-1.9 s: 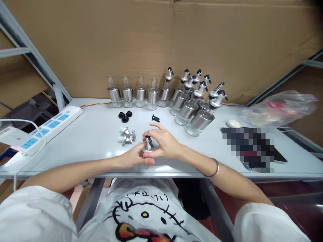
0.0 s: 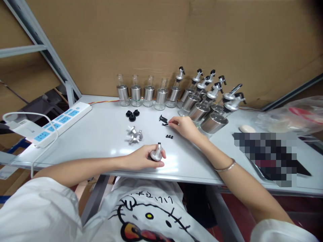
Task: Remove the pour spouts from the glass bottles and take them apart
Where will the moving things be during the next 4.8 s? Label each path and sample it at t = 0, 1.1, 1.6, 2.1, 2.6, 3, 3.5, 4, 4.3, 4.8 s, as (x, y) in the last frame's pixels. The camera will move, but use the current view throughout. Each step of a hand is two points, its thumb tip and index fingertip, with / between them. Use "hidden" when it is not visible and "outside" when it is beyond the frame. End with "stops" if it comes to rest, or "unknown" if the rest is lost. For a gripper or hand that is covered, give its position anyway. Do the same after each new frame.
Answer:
right hand: (170, 124)/(169, 125) (166, 127)/(165, 122) (164, 128)/(162, 121) (166, 126)/(162, 123) (168, 125)/(166, 124) (168, 127)/(166, 128) (168, 127)/(163, 125) (168, 128)/(162, 127) (165, 129)/(160, 125) (165, 127)/(161, 125)

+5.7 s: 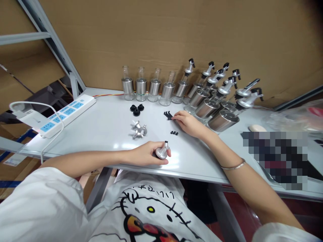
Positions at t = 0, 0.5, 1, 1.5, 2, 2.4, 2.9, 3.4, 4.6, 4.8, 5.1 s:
small black spout tip: (167, 142) (167, 140) (167, 145) (167, 143) (168, 143) (172, 125) (179, 129) (179, 134) (173, 130) stops
left hand: (168, 163)/(168, 158) (170, 163)/(169, 157) (170, 166)/(169, 161) (170, 166)/(170, 161) (170, 161)/(171, 158) (170, 157)/(169, 152) (170, 158)/(169, 153) stops
right hand: (176, 120)/(170, 121) (169, 141)/(164, 141) (166, 143)/(168, 146) (163, 140)/(171, 150) (163, 139)/(173, 154) (173, 126)/(173, 129) (181, 129)/(179, 131) (182, 136)/(181, 136) (176, 132)/(172, 131) (175, 134)/(171, 130) (172, 133)/(169, 135)

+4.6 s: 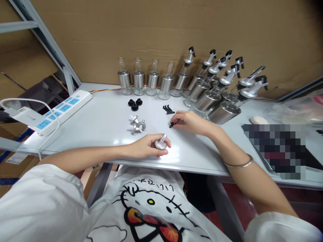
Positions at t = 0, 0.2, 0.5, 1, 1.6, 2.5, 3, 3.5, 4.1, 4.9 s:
silver pour spout: (161, 143) (161, 143) (161, 143) (161, 143) (160, 139) (165, 142) (167, 152) (174, 137) (151, 133) (146, 128)
black spout stopper: hidden hidden hidden hidden hidden (160, 142) (161, 151) (122, 111) (135, 107) (126, 105)
left hand: (168, 154)/(168, 148) (168, 154)/(168, 149) (168, 154)/(168, 148) (168, 153)/(168, 148) (167, 149)/(165, 141) (158, 141)/(152, 144) (159, 147)/(146, 152) (123, 111)/(119, 111) (139, 114)/(141, 103) (145, 137)/(151, 124)
right hand: (175, 126)/(171, 125) (174, 128)/(170, 124) (170, 127)/(168, 129) (172, 127)/(168, 126) (168, 126)/(168, 124) (165, 145)/(174, 156) (171, 152)/(171, 153) (177, 140)/(173, 138) (156, 132)/(153, 131) (152, 138)/(145, 124)

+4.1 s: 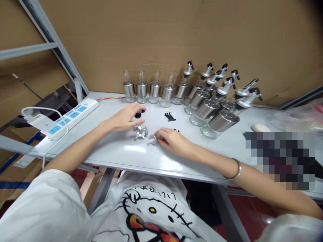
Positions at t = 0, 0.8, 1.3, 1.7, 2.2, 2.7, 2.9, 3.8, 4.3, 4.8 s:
silver pour spout: (153, 139) (148, 135) stops
black spout stopper: (138, 115) (129, 113) stops
glass bottle with steel sleeve: (181, 91) (181, 91) (181, 91) (181, 91) (178, 91) (181, 87) (187, 91) (167, 161) stops
silver pour spout: (188, 70) (188, 70) (188, 70) (188, 70) (188, 71) (199, 60) (217, 60) (186, 131) (183, 127) (184, 118)
black spout lever: (191, 64) (191, 64) (191, 64) (191, 64) (188, 64) (203, 51) (230, 39) (192, 117) (187, 112) (187, 105)
black spout stopper: hidden hidden hidden hidden hidden hidden hidden hidden (180, 138) (183, 129)
left hand: (142, 122)/(144, 111) (146, 143)/(153, 131) (146, 136)/(150, 131) (145, 137)/(149, 132) (145, 136)/(149, 132) (145, 135)/(149, 130) (151, 131)/(153, 115) (170, 183)/(176, 153) (172, 185)/(179, 156) (171, 184)/(177, 154)
right hand: (158, 139)/(154, 138) (154, 144)/(147, 131) (160, 131)/(155, 115) (183, 74)/(195, 56) (170, 88)/(177, 75) (192, 68)/(190, 56) (206, 66)/(202, 51) (189, 139)/(183, 130) (193, 130)/(181, 132) (199, 114)/(180, 122)

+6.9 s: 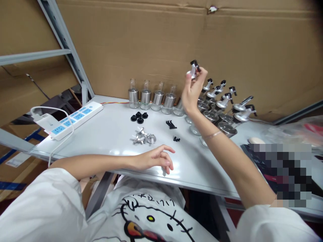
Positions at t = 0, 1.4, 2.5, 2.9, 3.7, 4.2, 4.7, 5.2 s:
silver pour spout: (192, 73) (164, 162) (163, 166) (164, 167) (163, 151) (162, 150) (163, 150) (165, 153)
black spout lever: (195, 65) (168, 155) (167, 157) (172, 143) (177, 130) stops
black spout stopper: hidden (161, 172) hidden hidden hidden hidden (159, 154) (160, 158)
left hand: (172, 163)/(174, 155) (169, 168)/(156, 171) (169, 181)/(157, 172) (169, 179)/(159, 174) (171, 162)/(168, 155) (170, 160)/(165, 149) (170, 161)/(165, 154) (164, 155)/(168, 156)
right hand: (189, 75)/(189, 70) (167, 167)/(165, 153) (163, 166)/(166, 158) (165, 157)/(167, 161) (179, 130)/(178, 131) (179, 132)/(175, 130) (174, 132)/(170, 134) (169, 144)/(168, 146)

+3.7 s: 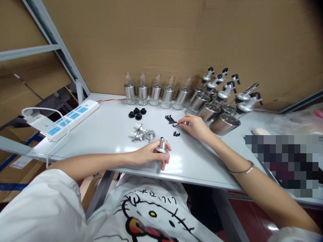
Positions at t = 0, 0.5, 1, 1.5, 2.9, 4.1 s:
silver pour spout: (162, 147) (161, 146) (162, 146) (165, 149) (168, 150) (169, 154)
small black spout tip: (162, 138) (162, 137) (163, 138) (168, 141) (179, 131) (179, 137)
left hand: (171, 158)/(168, 150) (170, 156)/(164, 145) (170, 157)/(165, 150) (163, 152)/(167, 151) (170, 156)/(163, 156) (169, 164)/(167, 152)
right hand: (179, 125)/(178, 126) (179, 126)/(174, 125) (173, 127)/(169, 129) (168, 139)/(167, 142) (182, 131)/(180, 132) (170, 153)/(182, 162)

